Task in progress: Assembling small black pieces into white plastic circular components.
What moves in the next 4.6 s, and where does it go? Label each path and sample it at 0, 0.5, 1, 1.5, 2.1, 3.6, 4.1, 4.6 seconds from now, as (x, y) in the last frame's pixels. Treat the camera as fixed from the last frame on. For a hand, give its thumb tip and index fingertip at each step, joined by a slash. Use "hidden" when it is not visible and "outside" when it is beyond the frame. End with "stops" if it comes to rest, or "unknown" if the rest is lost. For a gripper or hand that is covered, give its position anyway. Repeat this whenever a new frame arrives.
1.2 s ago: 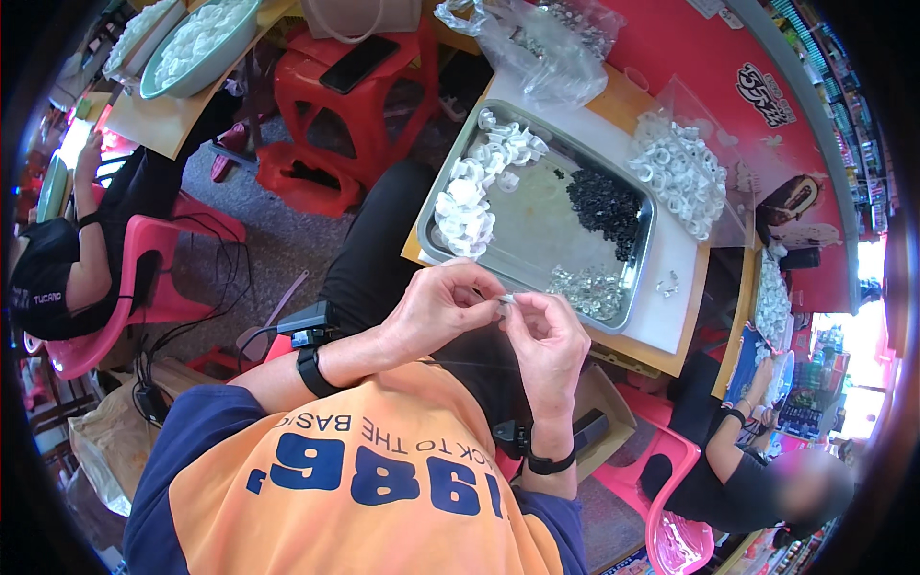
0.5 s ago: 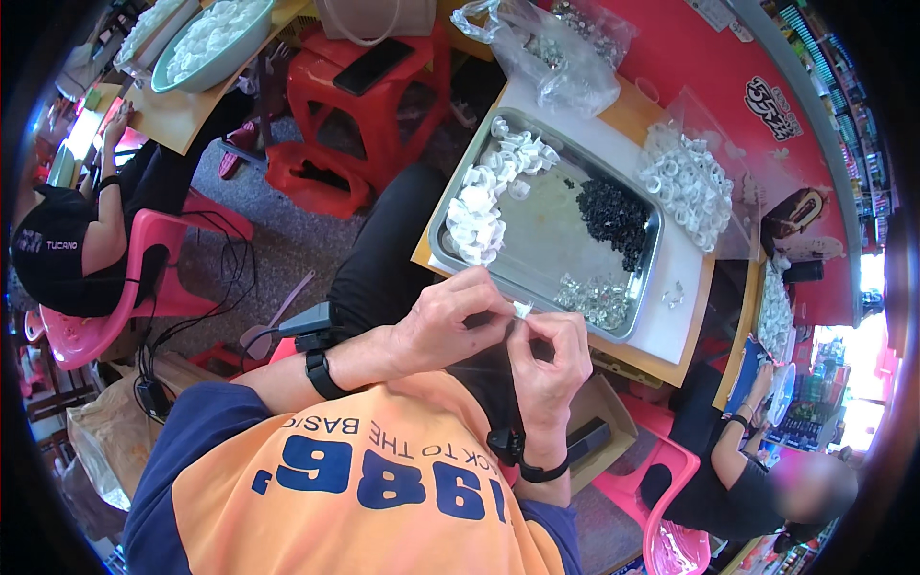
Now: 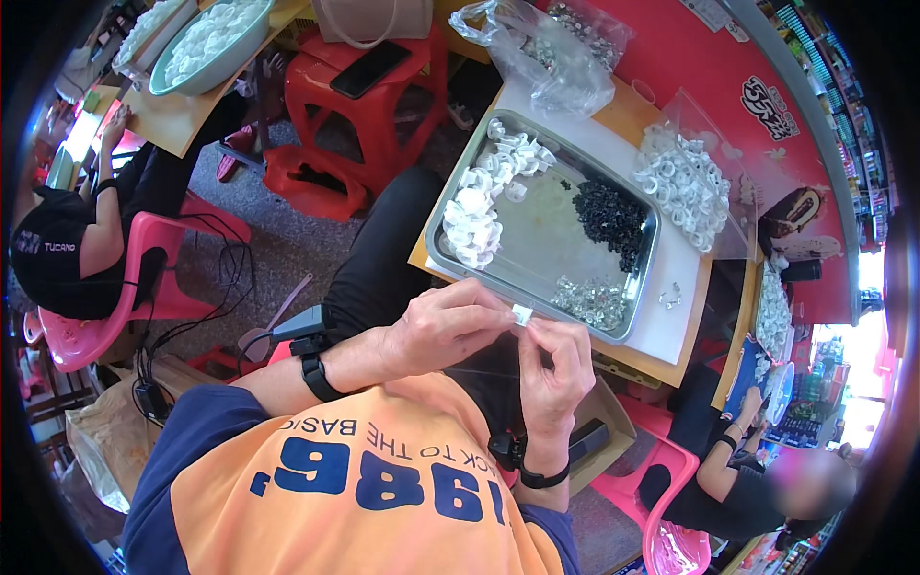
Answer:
white plastic circular component: (520, 313) (520, 312) (720, 199) hidden hidden hidden hidden hidden
white plastic circular component: hidden hidden hidden (518, 194) (499, 274) (496, 296) (513, 276) (527, 294)
small silver metal clip: hidden hidden hidden hidden hidden (593, 275) (554, 291) (540, 287)
left hand: (499, 323)/(505, 316) (502, 322)/(510, 313) (476, 283)/(484, 266) (473, 277)/(480, 272) (495, 279)/(493, 271) (484, 278)/(502, 277) (526, 284)/(534, 280) (527, 281)/(531, 287)
right hand: (520, 325)/(531, 325) (517, 324)/(529, 323) (727, 182)/(726, 174) (518, 198)/(527, 184) (512, 285)/(511, 270) (602, 272)/(598, 267) (566, 297)/(557, 284) (543, 291)/(539, 283)

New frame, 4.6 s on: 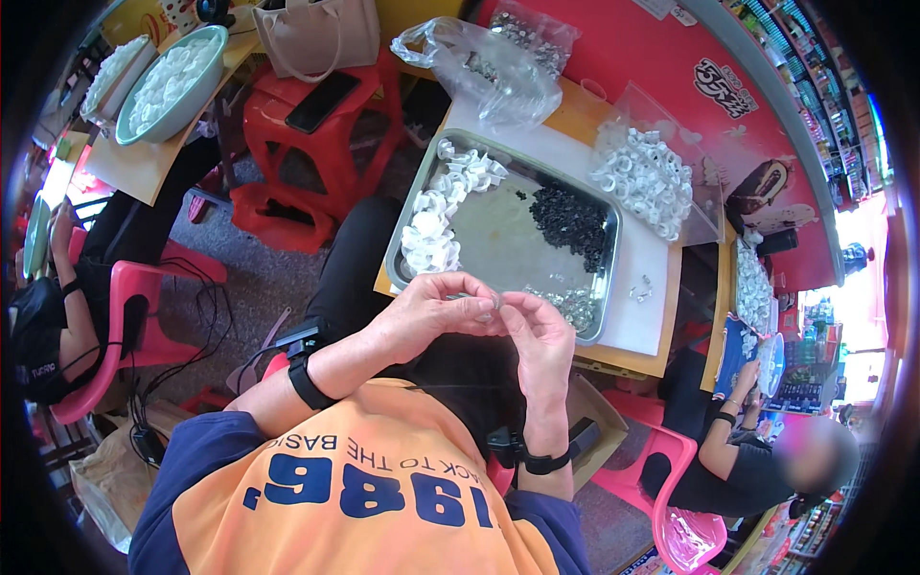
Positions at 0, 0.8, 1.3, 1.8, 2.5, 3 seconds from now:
white plastic circular component: (487, 309) (478, 323) (481, 318) (483, 316) (475, 315) (484, 328)
small silver metal clip: (500, 300) hidden hidden hidden (476, 315) hidden
left hand: (485, 297)/(491, 302) (478, 298)/(480, 307) (470, 304)/(488, 298) (468, 307)/(486, 301) (456, 299)/(477, 300) (466, 312)/(491, 317)
right hand: (504, 304)/(499, 297) (495, 319)/(499, 312) (503, 325)/(509, 317) (491, 332)/(495, 324) outside (469, 358)/(482, 326)

